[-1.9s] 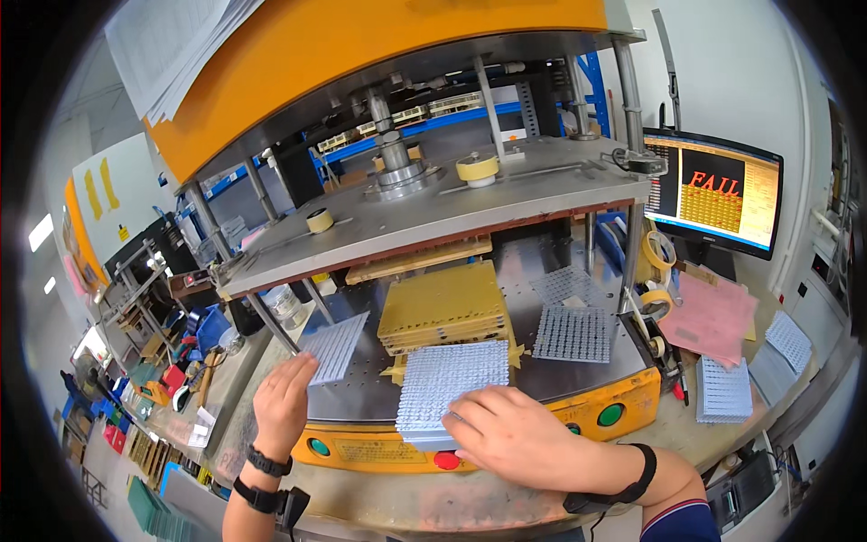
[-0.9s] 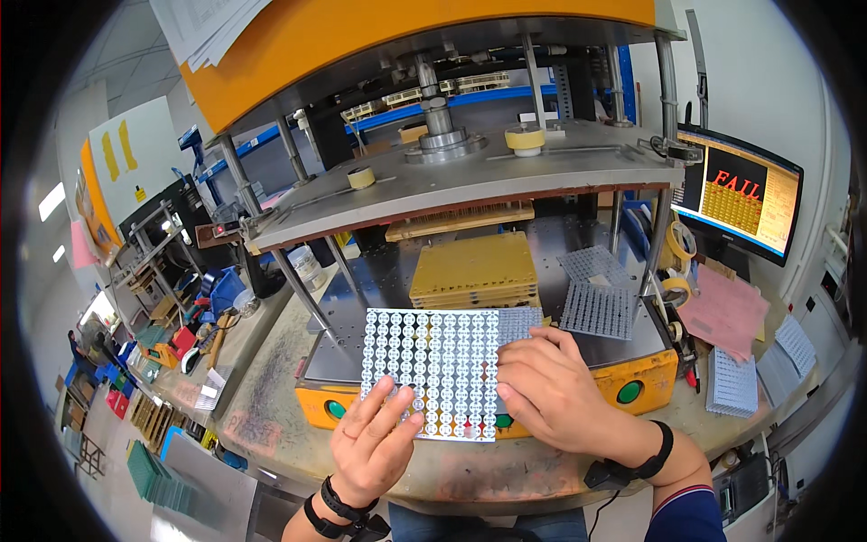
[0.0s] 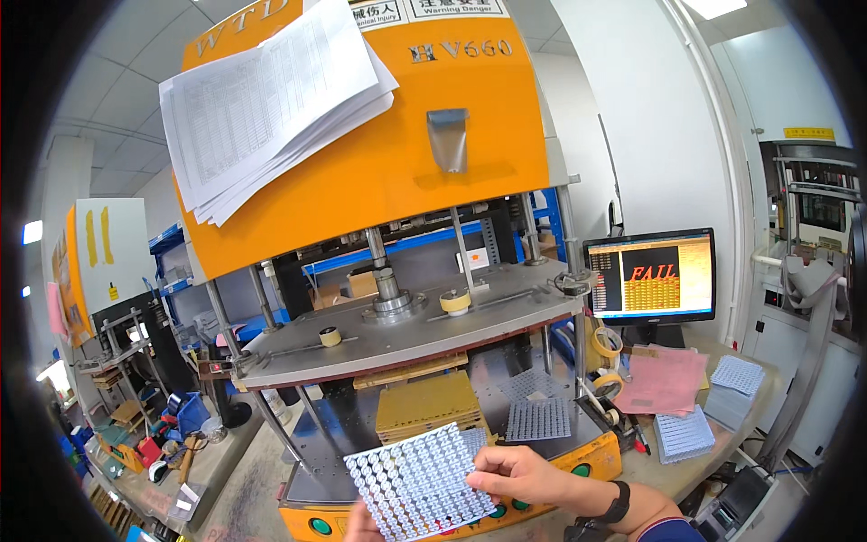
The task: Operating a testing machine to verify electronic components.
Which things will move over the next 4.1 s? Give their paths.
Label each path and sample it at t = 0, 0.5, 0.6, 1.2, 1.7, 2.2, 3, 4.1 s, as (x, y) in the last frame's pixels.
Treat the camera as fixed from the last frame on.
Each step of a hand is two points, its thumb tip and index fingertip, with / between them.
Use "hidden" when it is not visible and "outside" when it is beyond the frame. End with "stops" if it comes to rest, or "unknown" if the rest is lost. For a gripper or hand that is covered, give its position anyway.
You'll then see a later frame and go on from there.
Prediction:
white perforated circuit board panel: (420, 484) (385, 480) (381, 480) (390, 476) (408, 479) (409, 484) (422, 487) (427, 421)
strip of translucent blue tape: (448, 140) (448, 140) (452, 141) (434, 371) (382, 486) (398, 484) (422, 481) (420, 415)
left hand: outside/(376, 498) (370, 521)/(379, 509) (364, 523)/(372, 508) (382, 512)/(390, 488) (407, 513)/(416, 494) (391, 511)/(416, 489) (398, 499)/(416, 485) outside
right hand: (472, 479)/(476, 487) (475, 174)/(463, 149) (475, 149)/(461, 129) (462, 365)/(439, 359) (407, 480)/(390, 470) (421, 470)/(404, 460) (421, 480)/(423, 432) (466, 428)/(441, 415)

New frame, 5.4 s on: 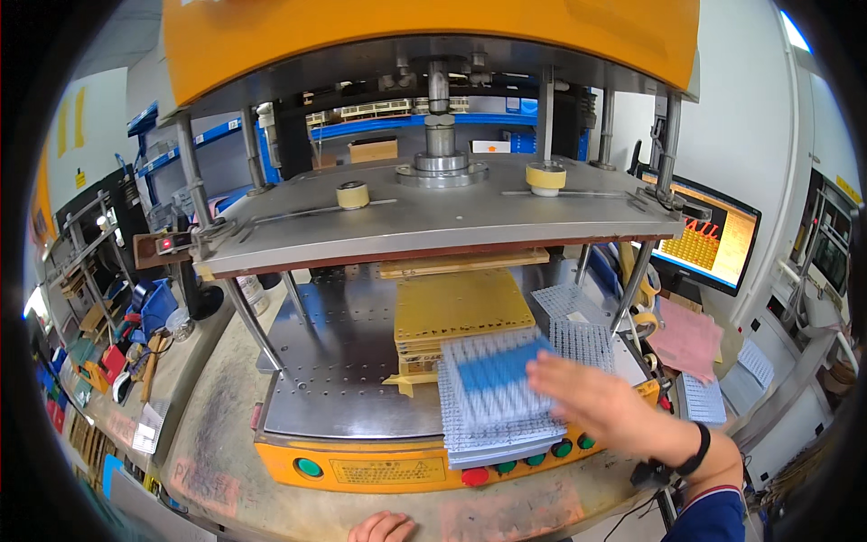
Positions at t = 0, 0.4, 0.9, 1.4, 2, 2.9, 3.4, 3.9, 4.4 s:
white perforated circuit board panel: (501, 379) (503, 400) stops
strip of translucent blue tape: (501, 367) (506, 393) stops
left hand: outside/(410, 523) outside/(416, 523) outside/(423, 535) outside/(419, 536) (415, 541)/(420, 529) outside/(421, 533) outside/(422, 536) outside outside/(403, 529)
right hand: (551, 414)/(531, 381) (492, 515)/(472, 494) (492, 509)/(470, 498) (496, 522)/(477, 513) (495, 519)/(474, 509) (491, 519)/(470, 505) (495, 521)/(472, 506) (494, 528)/(468, 510) (521, 513)/(510, 500)

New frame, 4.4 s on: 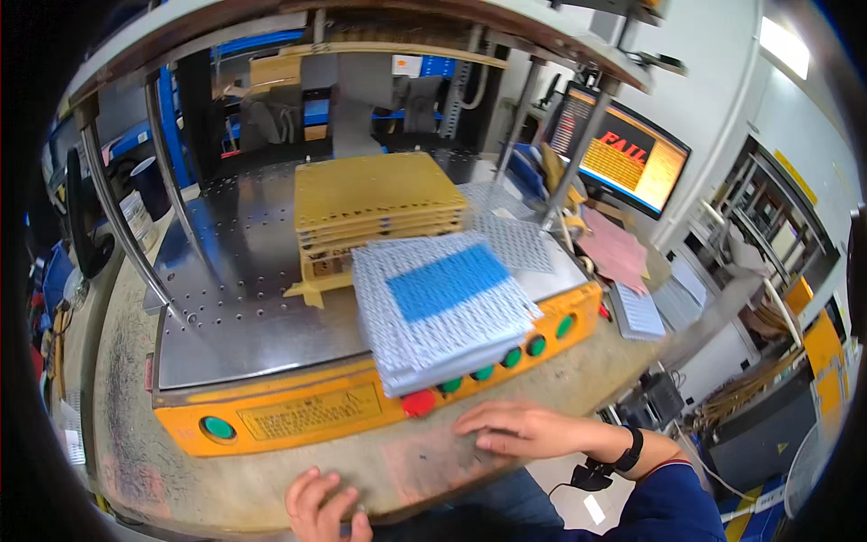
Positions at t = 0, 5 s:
left hand: (361, 508)/(353, 491) (224, 496)/(222, 490)
right hand: (483, 445)/(465, 431) (514, 415)/(510, 404)

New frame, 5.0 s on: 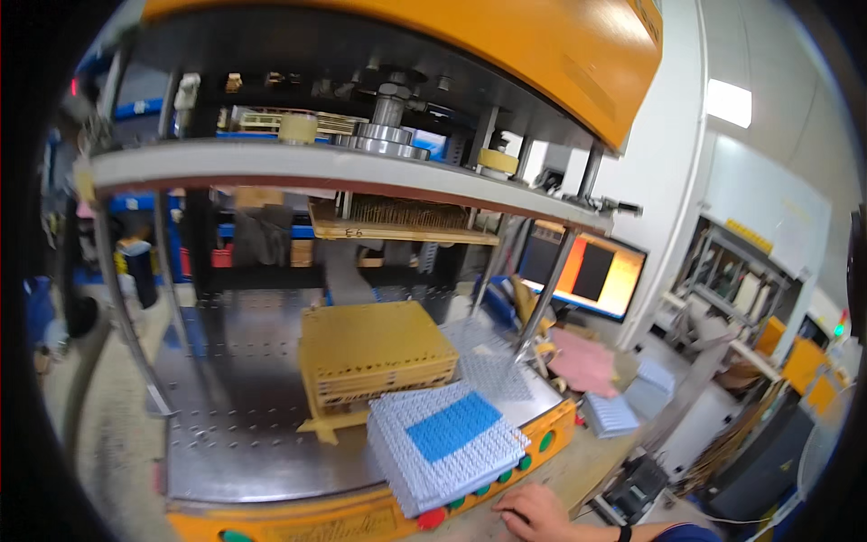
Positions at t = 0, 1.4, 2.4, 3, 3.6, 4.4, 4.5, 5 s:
left hand: outside (254, 347)/(258, 339) (257, 537)/(260, 532) outside outside/(292, 540) outside/(289, 528) outside/(288, 528) outside/(276, 534)
right hand: (503, 518)/(497, 510) (451, 338)/(430, 338) (532, 403)/(516, 410) stops

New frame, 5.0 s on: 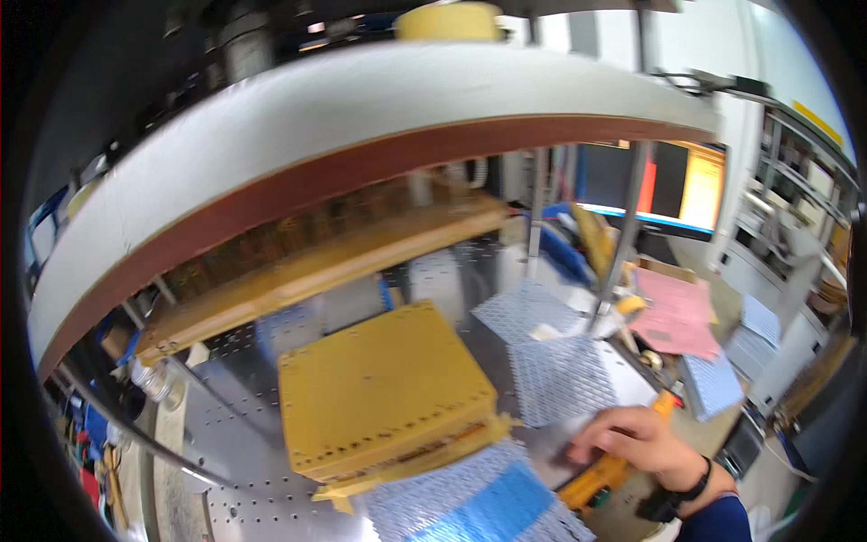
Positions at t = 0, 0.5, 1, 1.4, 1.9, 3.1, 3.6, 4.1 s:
wide wooden-handled brush: (597, 244) (597, 244) (597, 244) (595, 239) (630, 232) (442, 331) (421, 304) (462, 309)
right hand: (598, 440)/(575, 440) (615, 377)/(592, 381) (599, 277)/(597, 266) (576, 263)/(590, 242) (638, 232)/(632, 234) (462, 337)/(455, 333) (454, 320)/(444, 320) (510, 301)/(489, 300)

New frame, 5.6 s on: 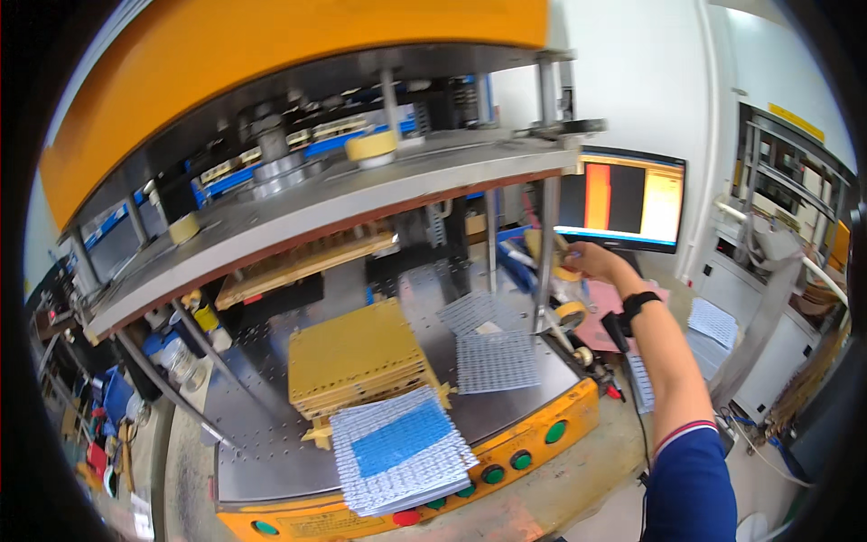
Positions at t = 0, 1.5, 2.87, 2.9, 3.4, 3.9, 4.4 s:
white perforated circuit board panel: (401, 447) (401, 447) (393, 452) (394, 453) (354, 396) (348, 333) (350, 332)
strip of translucent blue tape: (401, 438) (401, 438) (398, 439) (399, 440) (356, 384) (350, 324) (352, 324)
right hand: (568, 261)/(568, 254) (541, 414)/(534, 409) (449, 481)/(439, 468) (450, 482)/(439, 469) (411, 423)/(391, 402) (372, 360)/(362, 349) (375, 357)/(365, 348)

